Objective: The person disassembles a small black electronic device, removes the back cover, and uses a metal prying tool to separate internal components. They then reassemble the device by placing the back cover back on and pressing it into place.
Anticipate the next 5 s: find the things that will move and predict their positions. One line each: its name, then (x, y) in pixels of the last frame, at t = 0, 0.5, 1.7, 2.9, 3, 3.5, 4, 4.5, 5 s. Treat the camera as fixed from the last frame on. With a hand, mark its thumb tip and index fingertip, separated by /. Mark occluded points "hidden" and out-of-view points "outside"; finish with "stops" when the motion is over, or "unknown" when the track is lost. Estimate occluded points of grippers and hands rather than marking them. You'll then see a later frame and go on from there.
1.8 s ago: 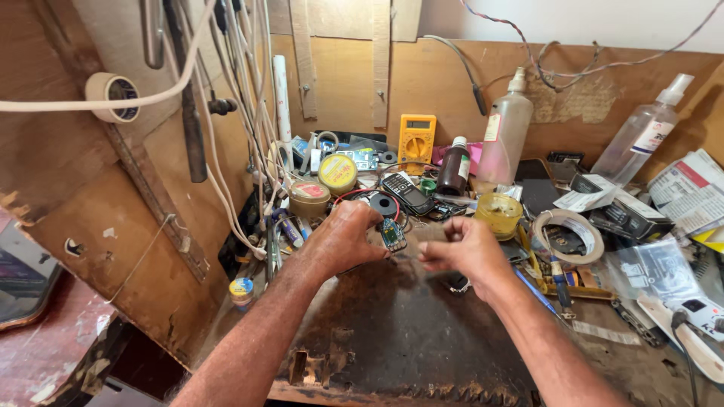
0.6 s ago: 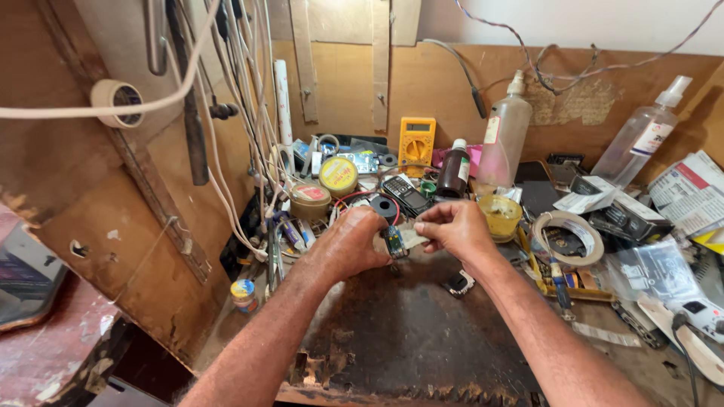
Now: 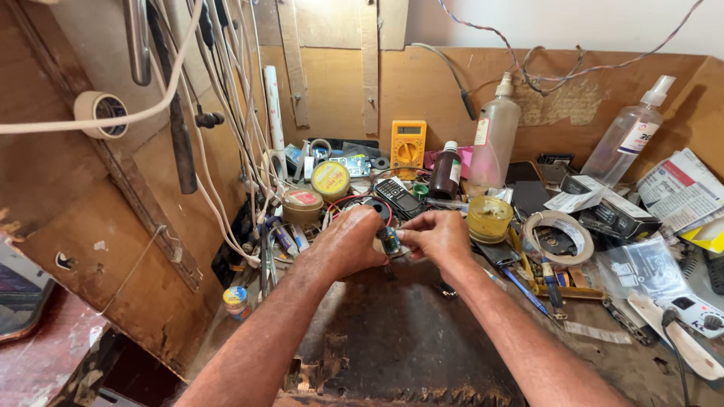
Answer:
black mobile phone with white label: (388, 241) (413, 238) stops
flat metal prying tool: (402, 235) hidden (429, 235) (426, 231) (427, 231) (429, 233) (432, 235) (456, 257) (492, 280)
left hand: (380, 261)/(370, 238) (405, 260)/(399, 234) (407, 257)/(405, 229) (405, 257)/(402, 225) (404, 257)/(401, 226) (402, 254)/(402, 222) (405, 256)/(403, 224) (405, 258)/(405, 227) (398, 252)/(396, 224)
right hand: (399, 233)/(402, 232) (422, 230)/(424, 228) (428, 233)/(431, 237) (425, 240)/(430, 244) (428, 233)/(433, 237) (418, 243)/(422, 234) (441, 240)/(438, 231) (436, 248)/(432, 229) (425, 235)/(412, 240)

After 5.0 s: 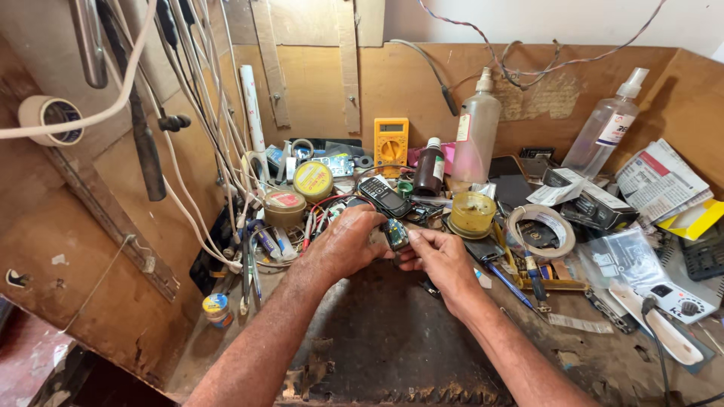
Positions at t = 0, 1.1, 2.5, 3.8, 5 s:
black mobile phone with white label: (395, 235) (391, 252) (398, 252) (377, 248) (376, 246)
left hand: (385, 251)/(382, 223) (391, 245)/(388, 231) (390, 251)/(384, 240) (377, 239)/(373, 229) (340, 224)/(363, 213)
right hand: (412, 233)/(398, 238) (402, 241)/(401, 236) (404, 247)/(405, 235) (392, 248)/(398, 252) (384, 270)/(383, 259)

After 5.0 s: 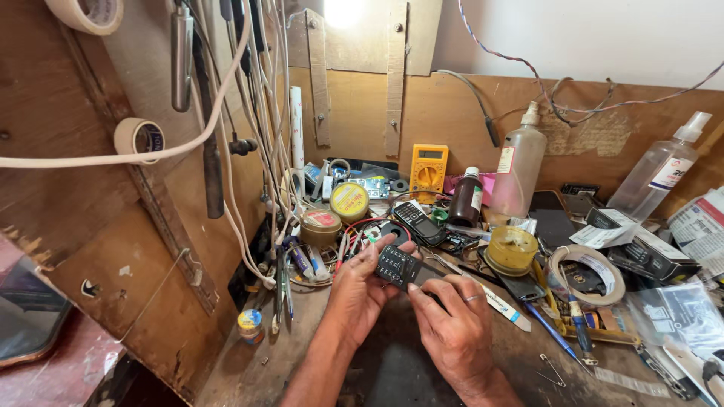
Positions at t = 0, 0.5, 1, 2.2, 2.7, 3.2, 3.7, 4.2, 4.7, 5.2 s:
black mobile phone with white label: (407, 271) (409, 270) (419, 282) (414, 287) stops
left hand: (371, 245)/(393, 235) (369, 243)/(401, 238) (411, 269)/(411, 252) (420, 274)/(419, 255) (422, 275)/(420, 255) (424, 275)/(422, 258) (423, 274)/(418, 256) (413, 270)/(413, 260) (418, 268)/(423, 249) (416, 271)/(418, 252)
right hand: (415, 297)/(415, 287) (418, 300)/(424, 293) (438, 288)/(441, 278) (447, 256)/(444, 250) (442, 262)/(439, 258) (437, 268)/(437, 259) (435, 267)/(435, 258) (430, 272)/(432, 259) (439, 261)/(439, 248) (430, 270)/(432, 255)

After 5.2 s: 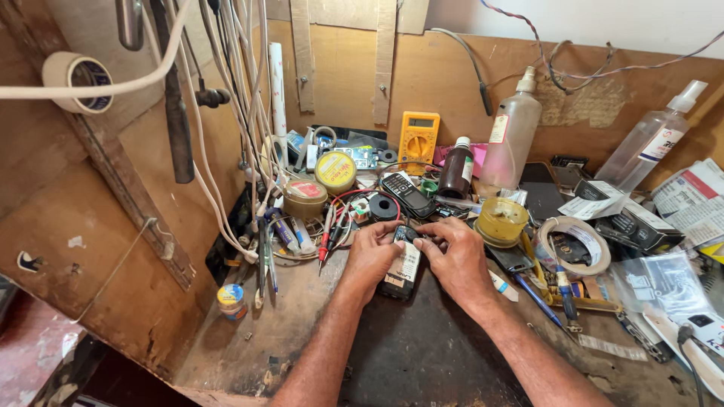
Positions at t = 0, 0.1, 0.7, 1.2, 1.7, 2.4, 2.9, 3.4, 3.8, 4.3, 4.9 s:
black mobile phone with white label: (402, 263) (402, 265) (405, 268) (402, 267) (401, 265) (405, 266) (408, 270) (406, 271) (406, 273) (406, 278) (405, 280)
small black back cover piece: (458, 292) (458, 292) (458, 292) (461, 290) (463, 287) (458, 278) (415, 236) (412, 238) stops
left hand: (404, 245)/(406, 226) (407, 237)/(406, 226) (413, 235)/(408, 236) (411, 234)/(407, 238) (409, 240)/(408, 236) (409, 259)/(412, 232) (408, 262)/(416, 235) (409, 261)/(416, 236) (408, 261)/(413, 235) (413, 234)/(410, 240) (409, 235)/(408, 234)
right hand: (418, 243)/(420, 228) (417, 243)/(421, 228) (455, 233)/(459, 223) (445, 301)/(484, 284) (451, 300)/(473, 276) (452, 289)/(467, 268) (426, 241)/(421, 220) (420, 250)/(415, 229) (418, 251)/(415, 233) (418, 255)/(417, 238) (420, 236)/(425, 240)

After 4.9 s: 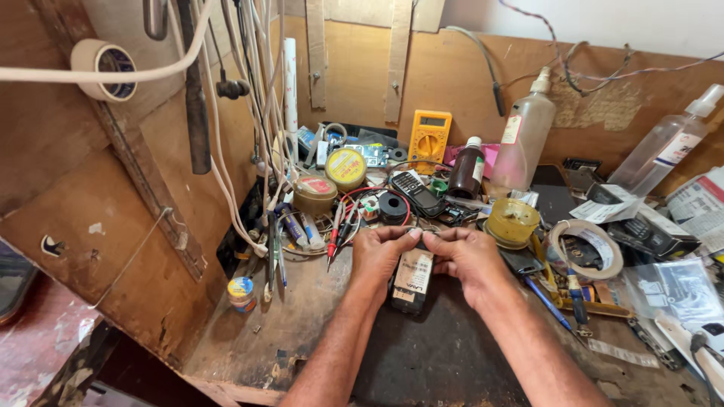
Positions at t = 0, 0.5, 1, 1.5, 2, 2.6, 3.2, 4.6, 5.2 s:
black mobile phone with white label: (412, 278) (412, 284) (414, 279) (422, 274) (438, 270) (443, 259) (433, 254) (418, 256) (423, 256)
small black back cover piece: (419, 240) (422, 246) (423, 244) (412, 241) (427, 245) (423, 253) (408, 241) (400, 243) (402, 243)
left hand: (417, 234)/(416, 233) (421, 240)/(419, 241) (417, 237)/(414, 235) (406, 240)/(402, 236) (424, 252)/(425, 239) (418, 256)/(420, 246) (414, 245)/(417, 232) stops
right hand: (428, 235)/(432, 239) (431, 238)/(432, 242) (432, 257)/(433, 243) (429, 267)/(428, 256) (436, 258)/(437, 247) (429, 256)/(436, 245) (444, 244)/(451, 222) (444, 267)/(422, 241) (451, 269)/(428, 246)

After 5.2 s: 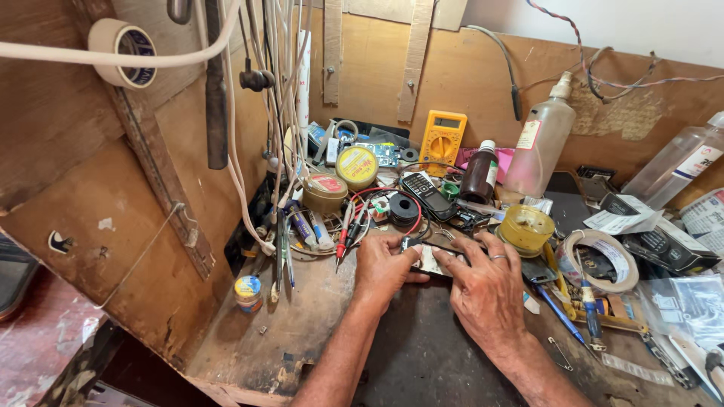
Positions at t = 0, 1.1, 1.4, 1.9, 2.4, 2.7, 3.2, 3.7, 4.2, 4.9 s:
black mobile phone with white label: (430, 259) (427, 255) (425, 255) (432, 251) (430, 251) (401, 239) (399, 237) (378, 224) (373, 225) (369, 225)
small black back cover piece: (408, 244) (408, 243) (408, 244) (407, 246) (405, 247) (371, 242) (372, 241) (350, 239) stops
yellow translucent jar: (526, 230) (526, 230) (526, 230) (521, 225) (529, 219) (476, 227) (460, 234) stops
round jar lid with blue label: hidden hidden hidden (507, 242) (507, 242) (508, 240) (510, 236) (507, 234) (474, 225) (461, 230)
left hand: (419, 247)/(423, 244) (416, 250)/(416, 238) (415, 248)/(415, 238) (418, 251)/(416, 226) (413, 253)/(412, 230) (384, 243)/(375, 218) (384, 243)/(376, 219) (360, 234)/(346, 222) stops
right hand: (459, 273)/(437, 249) (429, 235)/(436, 233) (424, 238)/(431, 236) (507, 218)/(552, 181) (512, 230)/(555, 190) (464, 245)/(489, 198) (508, 243)/(527, 209) (501, 250)/(520, 216) (463, 241)/(474, 201) (452, 248)/(457, 214)

